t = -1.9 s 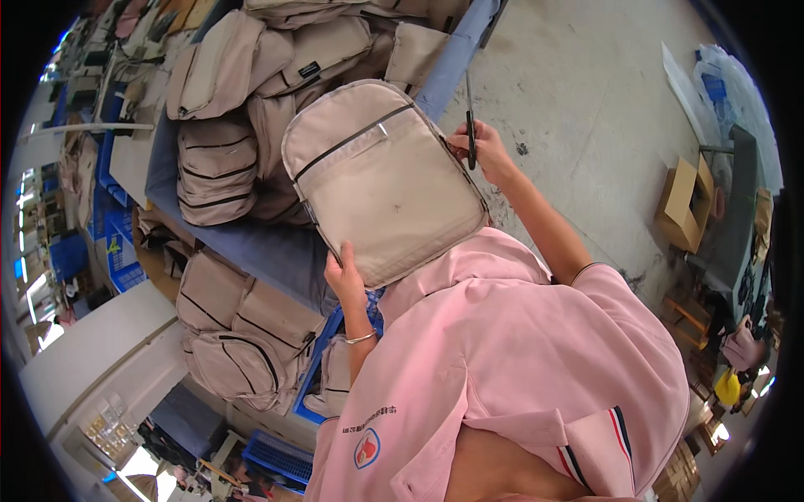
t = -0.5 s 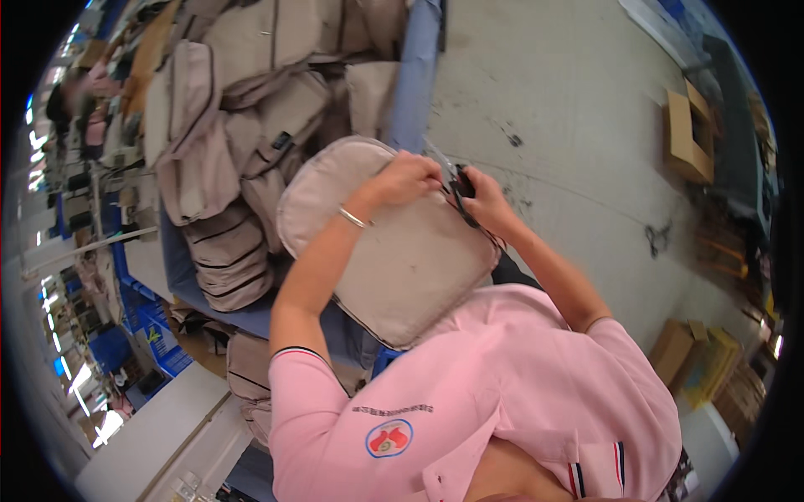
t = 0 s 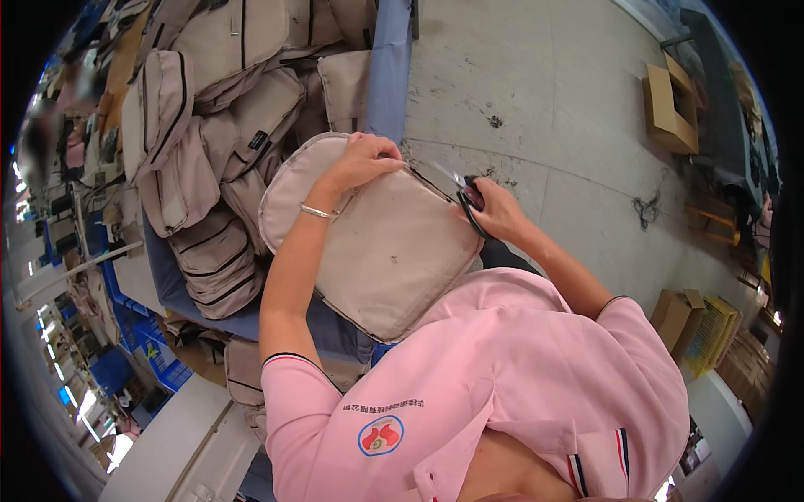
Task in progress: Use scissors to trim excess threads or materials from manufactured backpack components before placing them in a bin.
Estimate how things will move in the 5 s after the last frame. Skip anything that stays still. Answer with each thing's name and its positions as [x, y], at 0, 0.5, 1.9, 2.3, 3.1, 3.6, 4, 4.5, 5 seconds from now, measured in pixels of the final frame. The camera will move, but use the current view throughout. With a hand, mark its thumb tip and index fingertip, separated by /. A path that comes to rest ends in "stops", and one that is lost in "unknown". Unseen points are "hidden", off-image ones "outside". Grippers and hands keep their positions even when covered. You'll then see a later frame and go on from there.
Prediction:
black-handled scissors: [464, 191] [453, 200] [457, 197] [449, 198] [387, 214] [376, 223] [377, 226] [399, 198] [423, 160]
beige backpack: [373, 238] [374, 241] [373, 233] [365, 233] [363, 300] [357, 300] [356, 300] [360, 287] [301, 351]
left hand: [399, 167]/[395, 166] [399, 167]/[395, 166] [302, 274]/[289, 272] [341, 307]/[345, 301] [309, 269]/[305, 265] [308, 267]/[305, 263] [308, 267]/[304, 263] [297, 318]/[302, 310] [291, 417]/[274, 412]
right hand: [452, 207]/[473, 198] [445, 222]/[477, 209] [445, 209]/[473, 207] [439, 206]/[458, 203] [392, 235]/[403, 206] [387, 244]/[388, 207] [387, 242]/[395, 211] [405, 218]/[410, 209] [411, 188]/[410, 182]

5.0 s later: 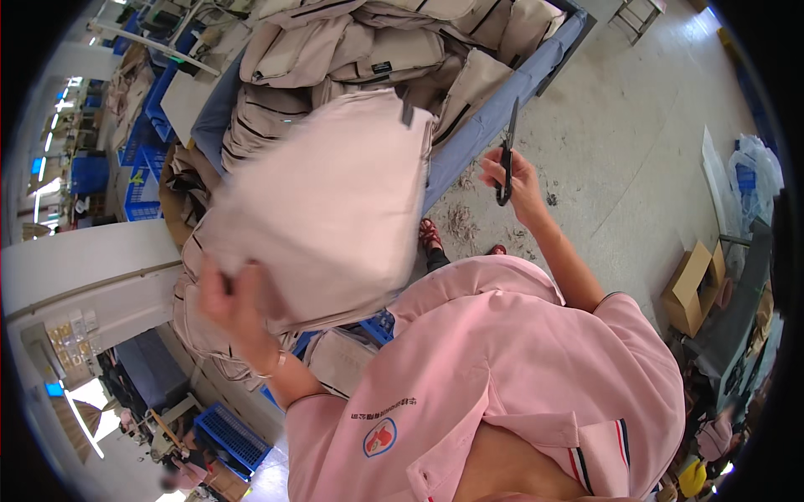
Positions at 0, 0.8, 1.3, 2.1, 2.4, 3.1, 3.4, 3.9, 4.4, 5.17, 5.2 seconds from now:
black-handled scissors: [507, 153] [501, 221] [491, 213] [487, 212] [492, 211] [490, 201] [491, 199] [505, 179] [465, 211] [512, 229] [515, 230]
beige backpack: [324, 207] [416, 214] [414, 212] [412, 212] [412, 209] [415, 210] [415, 214] [362, 242] [382, 242] [434, 242] [438, 244]
left hand: [262, 258]/[251, 243] [460, 272]/[459, 262] [463, 272]/[459, 261] [460, 274]/[460, 263] [461, 273]/[461, 262] [453, 275]/[448, 267] [375, 276]/[375, 275] [310, 283]/[303, 277] [339, 256]/[334, 250] [400, 247]/[394, 243] [406, 247]/[400, 244]
right hand: [487, 164]/[486, 163] [487, 237]/[515, 228] [478, 229]/[505, 230] [473, 225]/[505, 228] [478, 226]/[508, 229] [479, 211]/[498, 210] [479, 211]/[495, 210] [494, 198]/[507, 185] [481, 221]/[482, 187] [516, 249]/[538, 217] [519, 250]/[541, 219]

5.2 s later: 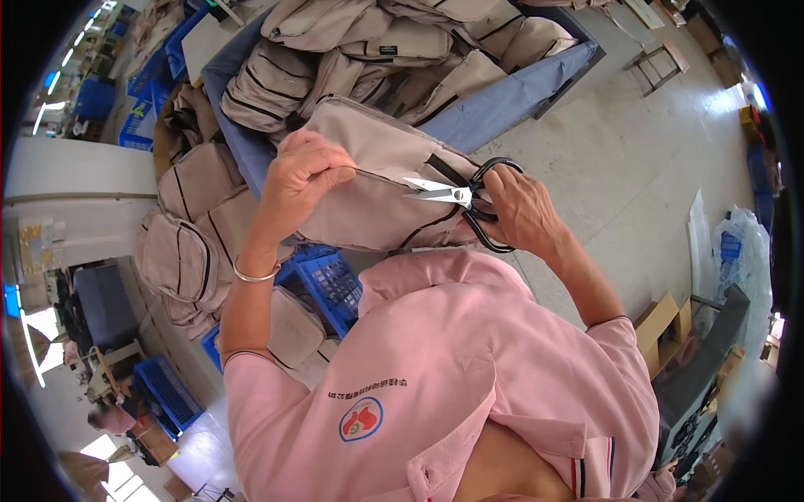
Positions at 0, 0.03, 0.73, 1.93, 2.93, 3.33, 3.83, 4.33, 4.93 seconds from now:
black-handled scissors: [466, 196] [469, 198] [506, 173] [478, 198] [532, 167] [533, 142] [515, 162] [504, 136] [499, 83]
beige backpack: [383, 178] [387, 181] [324, 297] [286, 318] stops
beige backpack: outside outside outside outside outside [446, 106] [451, 122] [454, 121] [447, 119]
left hand: [351, 175]/[346, 171] [356, 176]/[351, 173] [321, 296]/[319, 295] [281, 243]/[290, 248] [383, 14]/[381, 17] [435, 210]/[427, 223] [422, 227]/[414, 242] [420, 230]/[413, 238] [420, 231]/[415, 249]
right hand: [467, 217]/[494, 190] [470, 219]/[498, 193] [488, 184]/[495, 185] [471, 214]/[494, 207] [520, 167]/[528, 180] [525, 134]/[526, 151] [509, 167]/[520, 180] [496, 140]/[512, 159] [486, 90]/[501, 99]

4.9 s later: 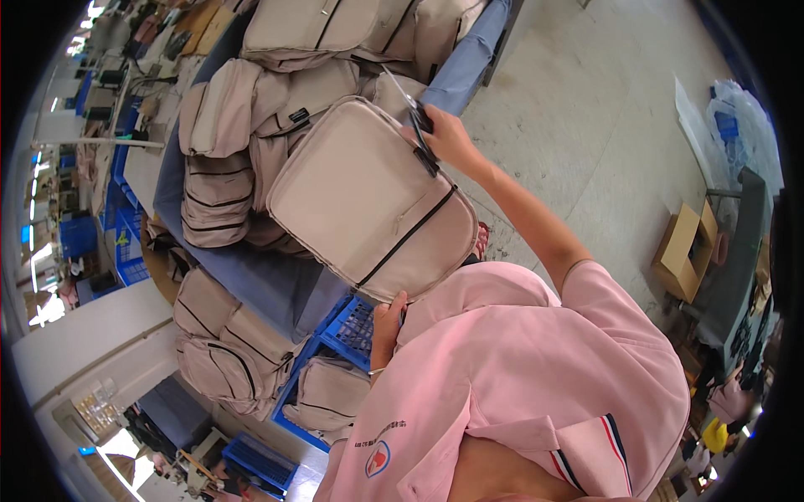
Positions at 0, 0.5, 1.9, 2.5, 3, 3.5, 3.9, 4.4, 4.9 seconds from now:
black-handled scissors: [416, 113] [437, 130] [362, 98] [482, 220] [465, 149] [471, 211] [448, 176] [437, 181] [433, 180]
beige backpack: [372, 203] [372, 212] [367, 219] [366, 221] [366, 213] [362, 218] [365, 218] [363, 214] [364, 210]
left hand: [403, 295]/[405, 311] [394, 303]/[403, 318] [383, 303]/[388, 318] [277, 196]/[271, 200] [279, 171]/[276, 175] [311, 140]/[308, 140] [317, 141]/[316, 142] stops
right hand: [404, 131]/[426, 128] [420, 141]/[432, 143] [372, 110]/[377, 98] [468, 229]/[476, 222] [449, 172]/[461, 165] [459, 223]/[470, 222] [454, 195]/[468, 174] [435, 200]/[458, 183] [429, 201]/[454, 182]

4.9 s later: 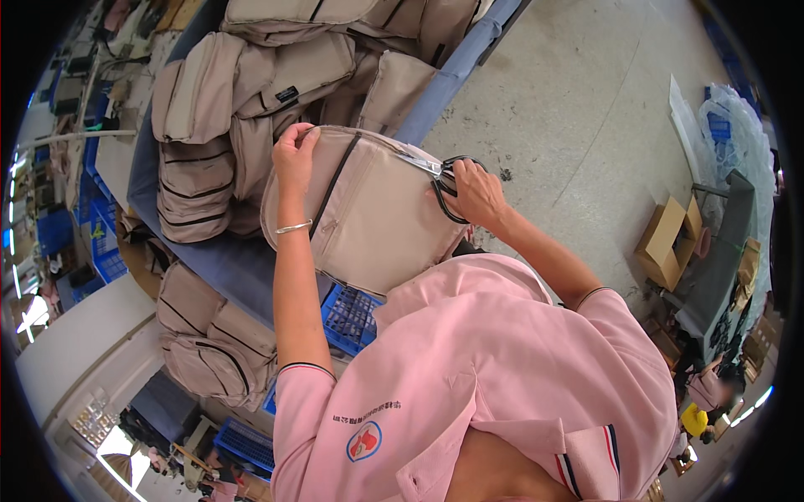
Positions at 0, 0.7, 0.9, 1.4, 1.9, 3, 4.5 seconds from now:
black-handled scissors: [438, 172] [456, 173] [483, 170] [491, 171] [500, 186] [437, 166] [435, 165]
beige backpack: [367, 207] [371, 206] [370, 206] [276, 234] [363, 199] [357, 203] [355, 216]
left hand: [316, 128]/[315, 129] [279, 141]/[283, 135] [275, 180]/[290, 182] [168, 311]/[153, 293] [438, 266]/[436, 255] [439, 278]/[440, 268] [433, 292]/[436, 281]
right hand: [434, 194]/[460, 175] [447, 188]/[468, 179] [469, 171]/[477, 175] [486, 170]/[477, 193] [491, 189]/[495, 195] [428, 190]/[462, 181] [420, 185]/[448, 180]

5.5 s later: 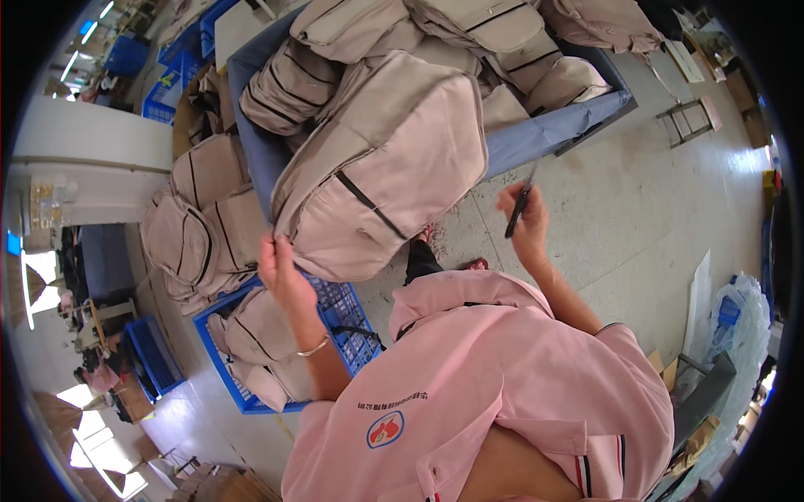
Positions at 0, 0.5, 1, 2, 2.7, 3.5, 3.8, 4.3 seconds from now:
black-handled scissors: [523, 197] [484, 175] [490, 189] [472, 184] [466, 184] [482, 181] [469, 170] [493, 158]
beige backpack: [381, 169] [390, 186] [401, 185] [398, 186] [400, 186] [403, 186] [400, 186] [395, 182]
left hand: [279, 236]/[282, 225] [350, 108]/[358, 107] [424, 152]/[427, 148] [422, 139]/[419, 137] [423, 142]/[423, 139] [369, 142]/[353, 131] [368, 238]/[362, 240] [372, 229]/[377, 236]
right hand: [501, 199]/[506, 198] [476, 188]/[485, 184] [475, 200]/[484, 201] [463, 200]/[489, 195] [458, 198]/[483, 193] [467, 188]/[489, 195] [460, 182]/[485, 177] [488, 156]/[485, 157]

